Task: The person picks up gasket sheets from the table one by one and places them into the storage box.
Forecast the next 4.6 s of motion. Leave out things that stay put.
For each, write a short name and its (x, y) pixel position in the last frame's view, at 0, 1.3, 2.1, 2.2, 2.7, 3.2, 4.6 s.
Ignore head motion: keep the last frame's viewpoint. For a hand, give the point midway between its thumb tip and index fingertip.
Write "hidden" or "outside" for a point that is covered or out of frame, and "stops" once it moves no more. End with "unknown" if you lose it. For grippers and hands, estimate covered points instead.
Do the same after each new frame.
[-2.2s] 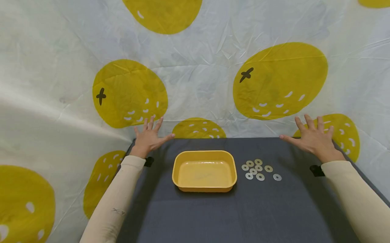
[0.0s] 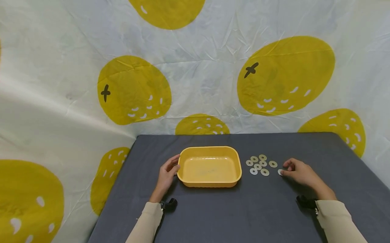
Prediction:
silver metal washer: (281, 172) (282, 171) (278, 168) (277, 166) (268, 162) (260, 157) (215, 154)
right hand: (288, 170) (287, 172) (281, 170) (279, 169) (270, 164) (262, 159) (218, 155)

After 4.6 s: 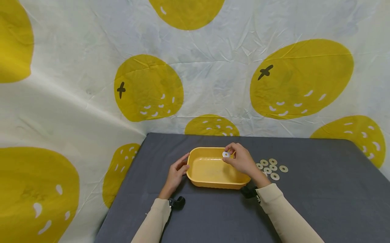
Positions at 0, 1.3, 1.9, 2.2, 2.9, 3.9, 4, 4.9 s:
silver metal washer: (226, 155) (204, 158) (204, 160) (204, 161) (204, 164) stops
right hand: (228, 156) (205, 160) (206, 162) (206, 163) (207, 163) (266, 152) (271, 153) (290, 166)

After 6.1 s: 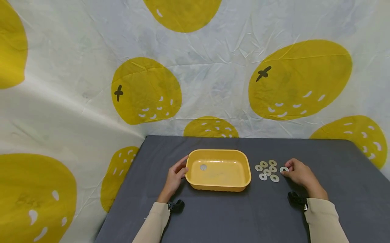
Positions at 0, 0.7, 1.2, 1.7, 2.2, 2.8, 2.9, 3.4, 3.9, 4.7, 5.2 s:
brassy metal washer: (284, 169) (283, 166) (282, 162) (280, 161) (277, 159) (271, 157) (269, 157) (261, 156) (253, 158) (235, 158) (221, 157)
right hand: (290, 170) (286, 168) (284, 165) (283, 164) (280, 160) (274, 158) (272, 157) (263, 158) (256, 159) (238, 159) (224, 160)

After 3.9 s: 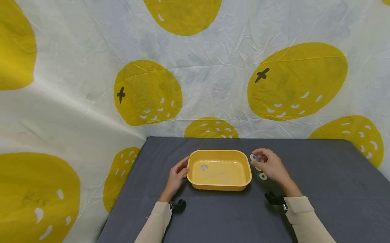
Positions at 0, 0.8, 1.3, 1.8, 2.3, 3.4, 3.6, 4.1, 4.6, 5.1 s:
brassy metal washer: (253, 157) (235, 158) (222, 157) (214, 159) (210, 160) (211, 164) stops
right hand: (256, 158) (238, 159) (224, 159) (217, 160) (212, 162) (213, 165) (213, 166) (214, 165) (215, 158) (252, 151)

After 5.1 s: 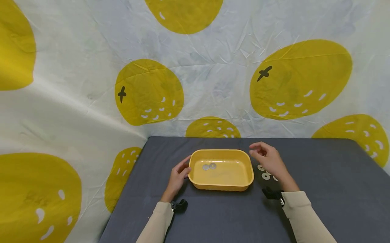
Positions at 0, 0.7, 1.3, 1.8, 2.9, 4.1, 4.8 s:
brassy metal washer: (275, 162) (275, 162) (275, 162) (275, 162) (279, 161) (281, 156) (269, 148)
right hand: (254, 151) (280, 158) (281, 161) (281, 162) (285, 162) (285, 155) (273, 149)

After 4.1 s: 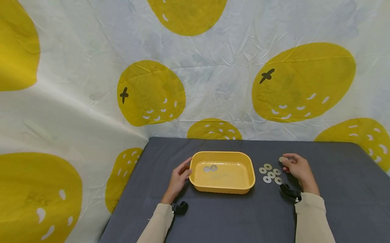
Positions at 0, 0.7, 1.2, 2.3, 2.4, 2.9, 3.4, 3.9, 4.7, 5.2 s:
brassy metal washer: (283, 159) (271, 151) (263, 150) (233, 154) (232, 154) (227, 156) (224, 160) (222, 162) (221, 163) (222, 166)
right hand: (288, 158) (275, 151) (266, 151) (237, 156) (236, 156) (231, 158) (227, 162) (225, 163) (225, 165) (225, 167)

